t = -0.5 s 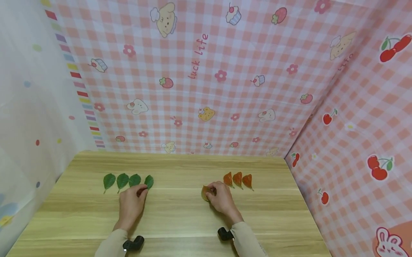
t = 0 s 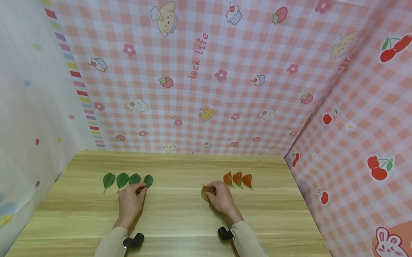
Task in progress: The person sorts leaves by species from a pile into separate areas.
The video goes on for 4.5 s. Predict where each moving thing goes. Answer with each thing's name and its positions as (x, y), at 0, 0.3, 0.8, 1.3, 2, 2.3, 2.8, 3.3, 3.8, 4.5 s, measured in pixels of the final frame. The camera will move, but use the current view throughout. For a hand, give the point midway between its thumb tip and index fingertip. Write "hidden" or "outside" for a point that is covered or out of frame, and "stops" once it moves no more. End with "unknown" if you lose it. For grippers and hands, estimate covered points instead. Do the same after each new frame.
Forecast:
orange leaf: (205, 193) (205, 193) (205, 193) (205, 196) (203, 194) (202, 194) (211, 186) (223, 181) (239, 179) (255, 180)
right hand: (205, 188) (205, 188) (205, 189) (204, 188) (205, 189) (205, 187) (212, 182) (224, 175) (241, 175) (255, 175)

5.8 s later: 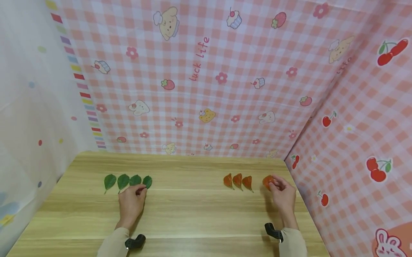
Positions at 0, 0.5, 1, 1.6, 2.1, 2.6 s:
orange leaf: (268, 183) (259, 185) stops
right hand: (267, 177) (258, 180) stops

